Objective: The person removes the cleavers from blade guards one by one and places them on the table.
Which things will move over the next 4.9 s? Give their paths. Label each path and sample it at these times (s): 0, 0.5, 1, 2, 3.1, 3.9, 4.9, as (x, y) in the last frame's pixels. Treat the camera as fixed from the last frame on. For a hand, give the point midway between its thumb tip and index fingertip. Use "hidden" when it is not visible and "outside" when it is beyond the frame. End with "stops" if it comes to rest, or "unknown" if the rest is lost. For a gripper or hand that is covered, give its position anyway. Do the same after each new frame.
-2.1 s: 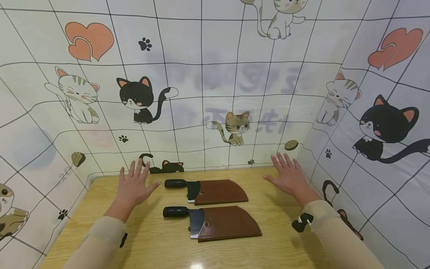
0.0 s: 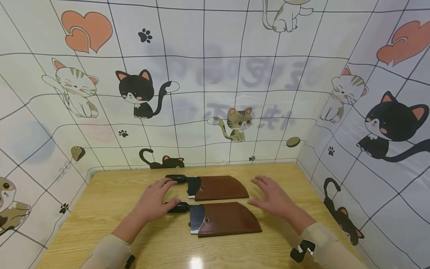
black-handled cleaver: (198, 217) (198, 217) (198, 217) (198, 217) (197, 217) (199, 211) (200, 207)
brown leather blade guard: (228, 218) (228, 218) (228, 218) (228, 218) (228, 219) (231, 213) (233, 209)
left hand: (181, 191) (186, 196) (188, 204) (189, 207) (189, 209) (191, 205) (191, 200)
right hand: (253, 191) (245, 196) (237, 205) (221, 217) (213, 221) (215, 216) (217, 210)

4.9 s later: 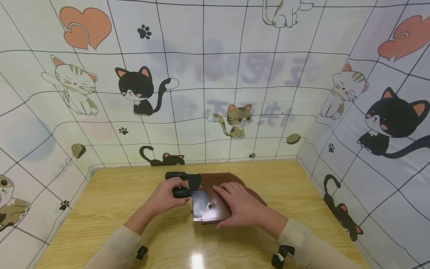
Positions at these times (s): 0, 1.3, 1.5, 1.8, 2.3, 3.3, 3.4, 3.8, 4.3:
brown leather blade guard: (233, 205) (233, 207) (233, 206) (234, 206) (234, 206) (235, 207) (235, 207) (247, 203) (246, 203)
left hand: (191, 197) (192, 198) (192, 198) (192, 197) (192, 197) (192, 198) (192, 198) (182, 195) (182, 193)
right hand: (218, 207) (219, 208) (219, 208) (219, 208) (219, 208) (221, 209) (221, 209) (231, 205) (231, 207)

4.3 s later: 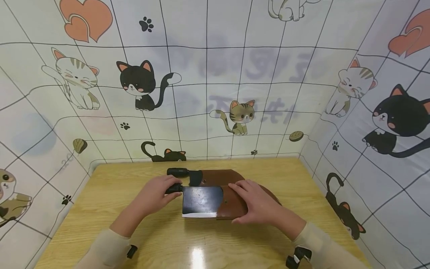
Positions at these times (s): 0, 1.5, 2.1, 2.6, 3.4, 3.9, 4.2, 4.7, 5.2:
black-handled cleaver: (196, 200) (178, 205) (172, 209) (169, 213) stops
brown leather blade guard: (248, 200) (265, 205) (271, 208) (271, 211) (268, 213) stops
left hand: (183, 189) (162, 196) (157, 200) (155, 204) (154, 208) (155, 209) (155, 210) (157, 208) (169, 192)
right hand: (233, 203) (250, 206) (256, 209) (257, 212) (254, 214) (255, 215) (255, 215) (255, 213) (246, 201)

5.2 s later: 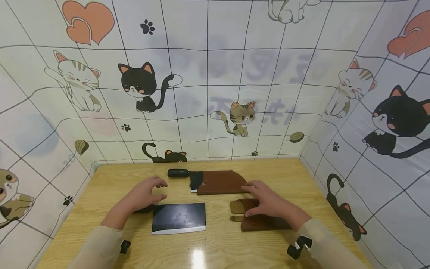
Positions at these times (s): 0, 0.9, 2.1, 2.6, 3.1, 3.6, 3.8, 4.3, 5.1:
brown leather blade guard: (223, 182) (223, 182) (223, 182) (226, 179) (227, 177) (229, 177) (229, 176) (233, 177) (234, 176)
left hand: (169, 192) (188, 172) (192, 175) (194, 171) (194, 169) (193, 169) stops
right hand: (246, 201) (219, 181) (210, 183) (212, 179) (212, 178) (213, 178) (213, 178) (217, 179) (217, 178)

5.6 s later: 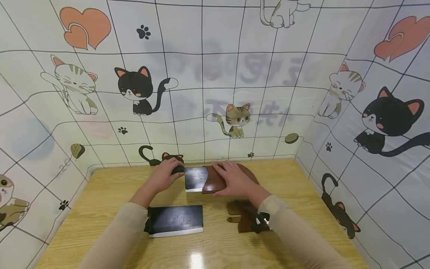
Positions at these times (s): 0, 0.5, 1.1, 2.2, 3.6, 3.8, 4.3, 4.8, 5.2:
black-handled cleaver: (194, 179) (194, 179) (192, 178) (189, 178) (179, 177) (178, 177) (174, 179) (171, 183) (170, 184)
brown leather blade guard: (230, 178) (230, 178) (232, 177) (237, 177) (250, 174) (252, 174) (257, 175) (259, 177) (259, 180)
left hand: (187, 171) (186, 171) (184, 170) (177, 169) (166, 170) (164, 171) (161, 173) (158, 176) (157, 178)
right hand: (215, 179) (216, 179) (219, 178) (225, 177) (239, 176) (241, 176) (246, 176) (248, 179) (249, 180)

